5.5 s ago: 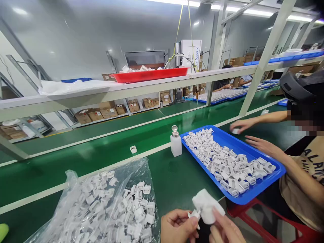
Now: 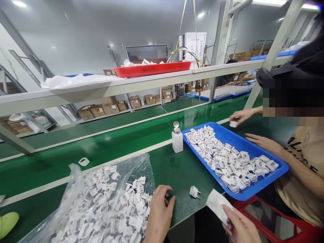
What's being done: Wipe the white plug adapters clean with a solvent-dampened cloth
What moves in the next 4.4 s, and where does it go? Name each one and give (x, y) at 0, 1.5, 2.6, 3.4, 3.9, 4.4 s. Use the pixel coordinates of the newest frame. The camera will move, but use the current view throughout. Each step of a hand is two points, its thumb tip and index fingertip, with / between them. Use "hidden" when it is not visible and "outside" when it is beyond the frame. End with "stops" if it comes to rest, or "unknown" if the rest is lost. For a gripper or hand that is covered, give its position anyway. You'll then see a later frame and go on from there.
white cleaning cloth: (219, 205) (199, 186) hidden (209, 195) (215, 201) (210, 205)
white two-pin plug adapter: (194, 192) hidden hidden hidden (204, 207) (199, 205)
left hand: (173, 199)/(177, 194) (191, 189)/(199, 184) unknown
right hand: (221, 205)/(220, 211) (201, 193)/(192, 182) unknown

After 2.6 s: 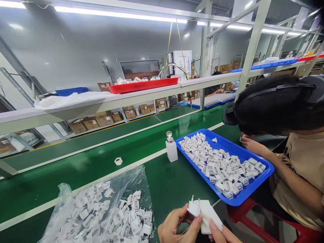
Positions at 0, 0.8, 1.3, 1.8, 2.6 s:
white cleaning cloth: hidden (203, 204) (208, 210) (203, 214) (193, 223)

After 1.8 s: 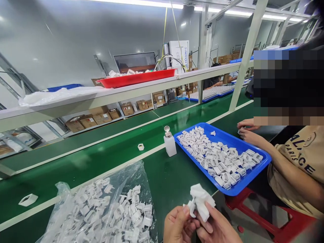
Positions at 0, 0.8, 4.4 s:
white cleaning cloth: (201, 206) (191, 216) (178, 201)
left hand: (191, 204)/(190, 212) (191, 210)/(187, 213) (169, 211)/(175, 197)

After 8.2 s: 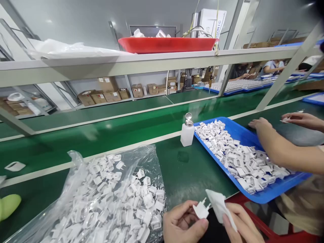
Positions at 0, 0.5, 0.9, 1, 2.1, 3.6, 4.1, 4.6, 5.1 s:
white cleaning cloth: hidden hidden (235, 225) (228, 232) (235, 216) hidden hidden (236, 202) (274, 200)
white two-pin plug adapter: (201, 210) (201, 214) (212, 222) (213, 228) (221, 226) (214, 213) (216, 213) (224, 176) (229, 154)
left hand: (207, 219)/(199, 205) (211, 222)/(200, 213) (227, 234)/(209, 220) (233, 239)/(212, 223) (217, 230)/(220, 220) (209, 220)/(212, 209) (211, 219)/(212, 206) unknown

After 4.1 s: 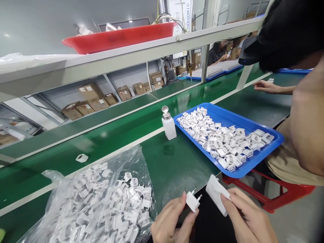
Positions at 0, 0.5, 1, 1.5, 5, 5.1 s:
white cleaning cloth: hidden (210, 187) (240, 177) (228, 180) (203, 219) (199, 210)
white two-pin plug adapter: (192, 201) (202, 164) (207, 140) hidden hidden hidden

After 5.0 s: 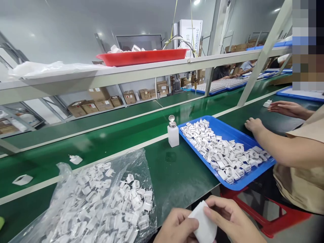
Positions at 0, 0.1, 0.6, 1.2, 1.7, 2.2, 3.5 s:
white cleaning cloth: (204, 222) (201, 213) (202, 162) (194, 144) (182, 141) (181, 141) (186, 138)
solvent bottle with metal cap: (173, 134) (173, 134) (173, 134) (170, 132) (162, 130) (160, 127) (172, 135)
right hand: (204, 204)/(201, 208) (205, 197)/(199, 198) (200, 161)/(198, 158) (195, 140)/(195, 140) (187, 135)/(185, 133) (185, 134)/(183, 133) (189, 131)/(187, 131)

